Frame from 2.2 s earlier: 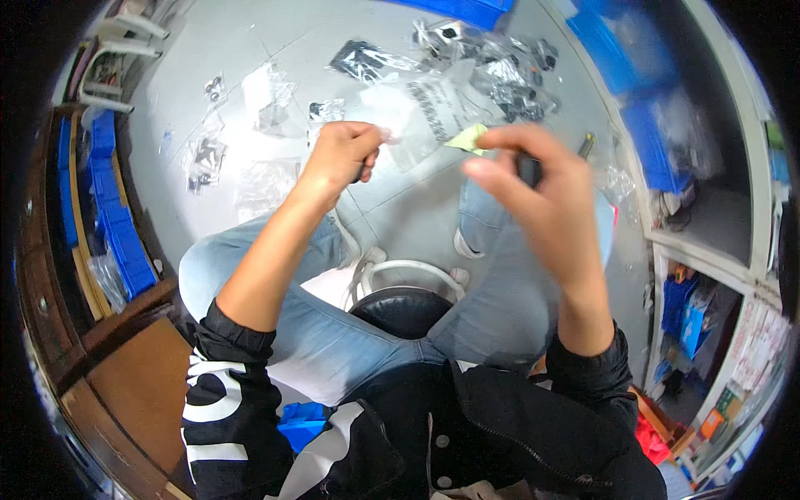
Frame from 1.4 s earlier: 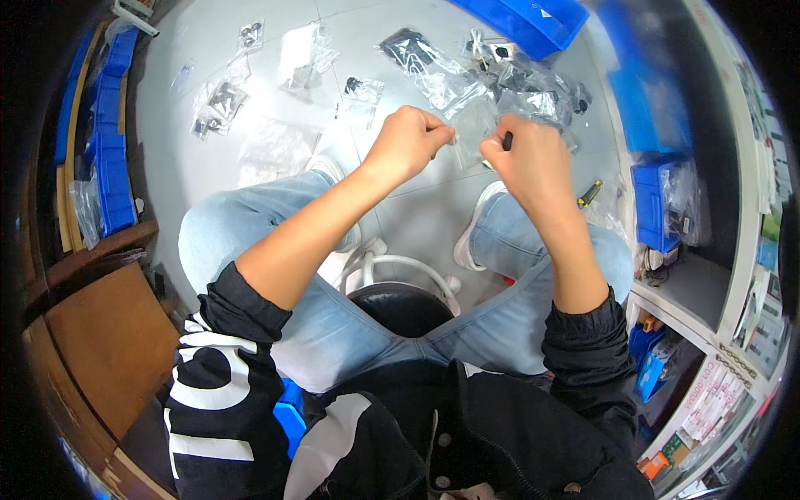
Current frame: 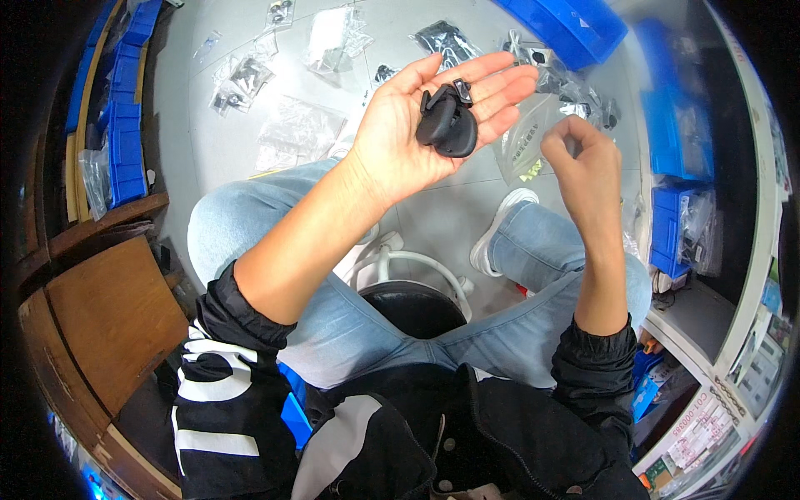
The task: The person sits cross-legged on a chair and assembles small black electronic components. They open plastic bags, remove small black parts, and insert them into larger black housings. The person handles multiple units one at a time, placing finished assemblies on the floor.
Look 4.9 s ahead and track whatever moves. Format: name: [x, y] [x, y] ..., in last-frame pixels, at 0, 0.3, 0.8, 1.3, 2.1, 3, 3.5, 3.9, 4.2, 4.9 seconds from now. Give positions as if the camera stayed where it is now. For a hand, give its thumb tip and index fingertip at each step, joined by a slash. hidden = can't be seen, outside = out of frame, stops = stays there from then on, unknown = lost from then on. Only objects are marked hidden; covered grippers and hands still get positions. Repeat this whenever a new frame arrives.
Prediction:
clear plastic bag with printed text: [524, 144] [522, 146] [470, 166] [451, 160] [443, 104] stops
bunch of black plastic shells and small parts: [446, 120] [442, 115] [429, 100] [368, 85] [405, 113] [434, 142] [436, 146] [438, 150] [444, 155] [445, 158]
elongated black housing: [572, 146] [570, 148] [513, 190] [472, 199] [520, 220] [549, 189] [552, 193] [565, 186] [570, 181] [564, 184]
black oval key fob shell: hidden hidden hidden hidden [495, 158] [502, 131] [505, 137] [514, 134] [523, 127] [513, 133]
left hand: [436, 56]/[507, 56] [429, 58]/[500, 51] [409, 53]/[471, 37] [346, 37]/[402, 10] [388, 59]/[454, 43] [426, 75]/[496, 73] unknown
right hand: [549, 139]/[556, 150] [546, 142]/[554, 150] [492, 158]/[495, 168] [476, 173]/[465, 172] [504, 163]/[489, 153] [508, 152]/[519, 130] [516, 154]/[526, 136] [522, 151]/[538, 134] [524, 144]/[545, 129] [519, 147]/[535, 130]

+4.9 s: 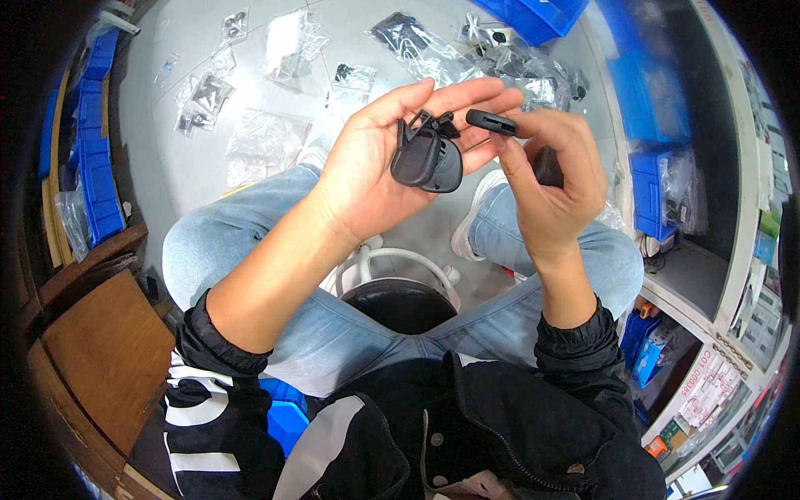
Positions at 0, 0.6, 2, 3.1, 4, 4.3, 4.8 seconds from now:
bunch of black plastic shells and small parts: [426, 155] [431, 158] [435, 169] [439, 179] [440, 192] [439, 198] [435, 172]
elongated black housing: [548, 167] [556, 164] [512, 175] [540, 166] [542, 177] [542, 183] [550, 174]
black oval key fob shell: [491, 122] [501, 114] [486, 119] [451, 164] [456, 177] [459, 182] [458, 149]
small black insert strip: hidden hidden [456, 144] [475, 150] [476, 168] [474, 168] [486, 140]
left hand: [422, 73]/[496, 82] [425, 76]/[501, 84] [432, 104]/[499, 103] [457, 106]/[474, 148] [478, 123]/[483, 169] [481, 131]/[486, 175] [443, 100]/[493, 121]
right hand: [499, 135]/[514, 118] [509, 131]/[524, 116] [470, 156]/[477, 141] [486, 155]/[491, 141] [498, 170]/[494, 155] [499, 167]/[490, 156] [506, 153]/[505, 139]

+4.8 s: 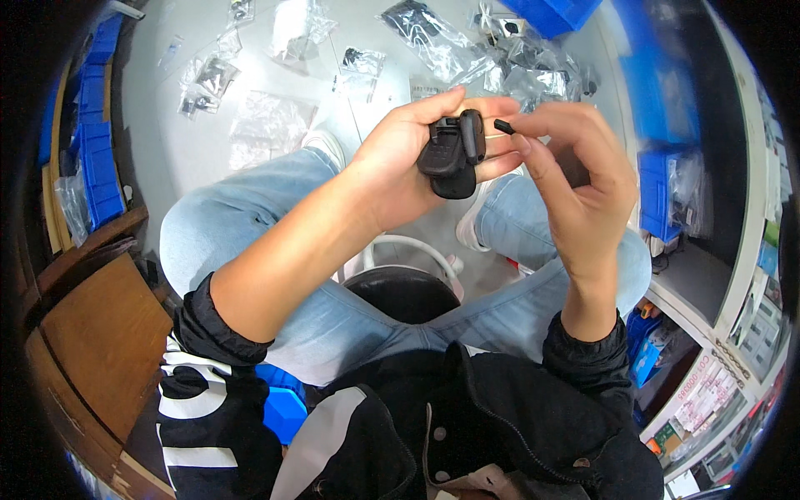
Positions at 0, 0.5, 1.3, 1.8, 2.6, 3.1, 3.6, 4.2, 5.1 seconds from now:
bunch of black plastic shells and small parts: [448, 157] [445, 148] [441, 144] [430, 137] [449, 148] [449, 148] [450, 145] [449, 147] [457, 154]
elongated black housing: [569, 165] [558, 165] [568, 154] [562, 167] [545, 158] [543, 168] [546, 164] [573, 177] [555, 188]
black oval key fob shell: [472, 135] [474, 116] [471, 109] [458, 103] [486, 118] [506, 97] [505, 92] [506, 97] [506, 109]
small black insert strip: [504, 126] [503, 117] [516, 110] [554, 101] hidden hidden hidden hidden hidden
left hand: [458, 83]/[509, 108] [439, 65]/[511, 65] [437, 66]/[509, 63] [425, 59]/[499, 57] [446, 71]/[516, 78] [447, 66]/[525, 78] [444, 63]/[522, 74] [448, 72]/[520, 78] [457, 80]/[523, 90]
right hand: [524, 141]/[524, 126] [514, 132]/[521, 120] [528, 128]/[531, 120] [577, 105]/[542, 74] [490, 140]/[499, 91] [487, 155]/[489, 112] [485, 157]/[489, 129] [600, 115]/[570, 114] [540, 123]/[522, 118]

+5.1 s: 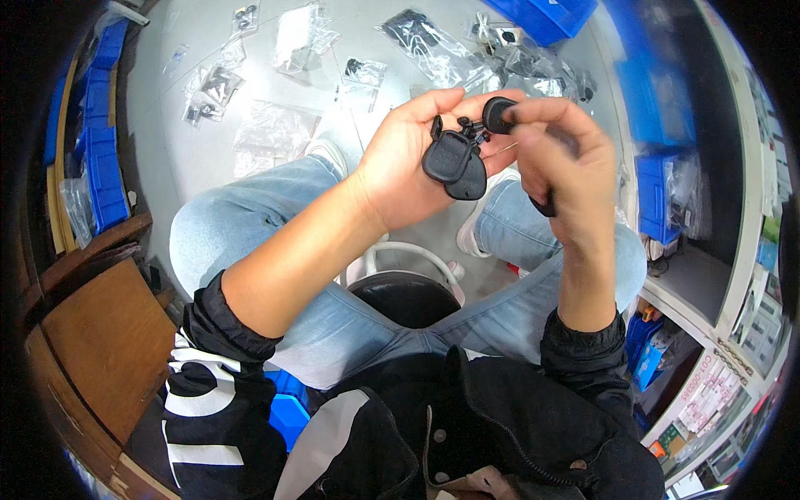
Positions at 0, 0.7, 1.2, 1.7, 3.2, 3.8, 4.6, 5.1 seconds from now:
clear plastic bag with printed text: hidden [428, 96] [428, 96] [428, 96] [428, 96] [427, 110] [426, 122] [406, 121]
bunch of black plastic shells and small parts: [455, 159] [462, 170] [437, 119] [406, 93] [347, 127] [341, 118] [364, 140] [362, 144]
elongated black housing: [548, 187] [509, 150] [542, 178] [546, 165] [469, 137] hidden hidden [450, 161]
black oval key fob shell: [500, 115] [488, 84] [479, 63] [436, 37] hidden hidden hidden hidden
left hand: [454, 89]/[516, 97] [464, 92]/[524, 103] [424, 47]/[494, 43] [398, 30]/[438, 15] [328, 45]/[336, 84] [346, 68]/[380, 85] [384, 81]/[404, 100] [383, 90]/[404, 107]
right hand: [531, 127]/[515, 123] [459, 135]/[461, 115] [544, 95]/[511, 105] [556, 85]/[525, 110] [462, 103]/[454, 102] [439, 114]/[443, 110] [442, 133]/[446, 129] [436, 138]/[442, 136]

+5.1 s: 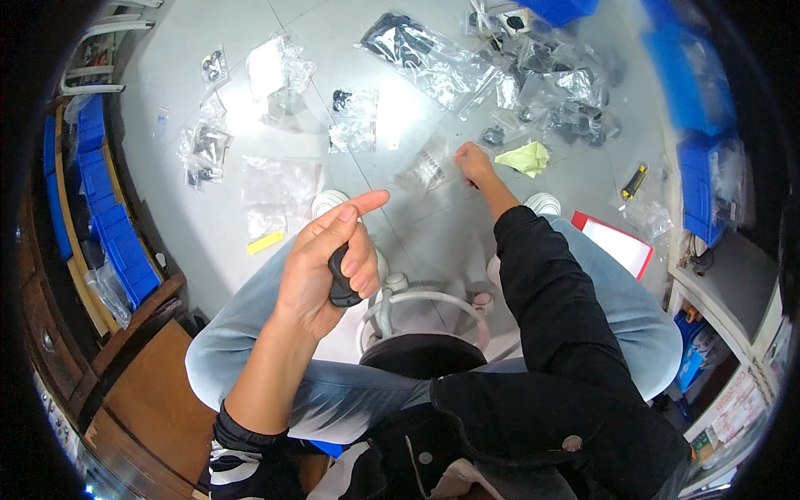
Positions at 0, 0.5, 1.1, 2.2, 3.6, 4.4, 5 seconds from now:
clear plastic bag with printed text: [425, 167] [425, 167] [425, 167] [425, 167] [425, 167] [425, 167] [388, 232]
bunch of black plastic shells and small parts: [341, 278] [384, 258] [415, 310] hidden hidden [421, 248] [335, 246]
elongated black housing: [472, 182] hidden hidden [461, 282] [568, 295] hidden hidden
small clear plastic bag: [452, 150] [413, 216] [453, 277] [448, 262] [573, 295] hidden hidden
left hand: [348, 202]/[385, 199] [400, 213]/[417, 221] [450, 261]/[435, 294] [439, 272]/[439, 284] [401, 221]/[410, 229] [442, 223]/[443, 234] [344, 207]/[348, 228]
right hand: [453, 160]/[460, 155] [425, 203]/[428, 199] [457, 293]/[455, 288] [475, 273]/[460, 264] [586, 289]/[584, 284] [678, 212]/[667, 212] [406, 239]/[415, 233]

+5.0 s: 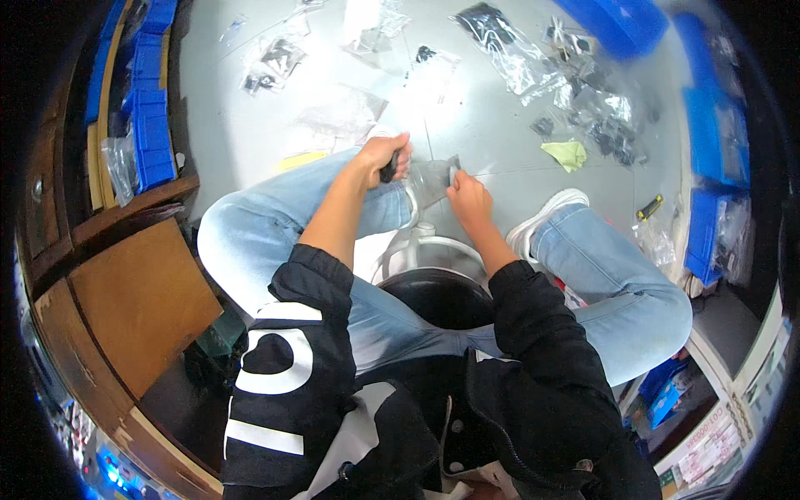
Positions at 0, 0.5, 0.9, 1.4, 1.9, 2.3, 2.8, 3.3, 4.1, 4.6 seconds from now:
clear plastic bag with printed text: [432, 179] [427, 189] [416, 207] stops
bunch of black plastic shells and small parts: [389, 166] [470, 177] [478, 210] [472, 207] [481, 216] [481, 217] [479, 216] [481, 239] [499, 238] [499, 239]
black oval key fob shell: hidden [479, 145] [494, 180] [522, 178] [531, 182] [532, 180] [503, 189] [496, 223] [506, 230] [507, 232]
tiny black button piece: hidden hidden hidden hidden hidden [500, 200] [539, 209] [525, 234] [516, 231] [516, 230]
left hand: [410, 134]/[408, 153] [443, 106]/[498, 101] [470, 143]/[522, 145] [473, 145]/[514, 137] [468, 144]/[532, 139] [475, 151]/[535, 149] [487, 164]/[517, 154] [496, 176]/[529, 194] [512, 191]/[539, 200] [514, 192]/[541, 200]
right hand: [451, 186]/[460, 184] [508, 203]/[519, 182] [501, 204]/[507, 174] [537, 192]/[530, 174] [536, 198]/[550, 177] [517, 216]/[515, 198] [538, 217]/[548, 211] [528, 244]/[533, 230] [522, 239]/[525, 221] [522, 240]/[527, 225]

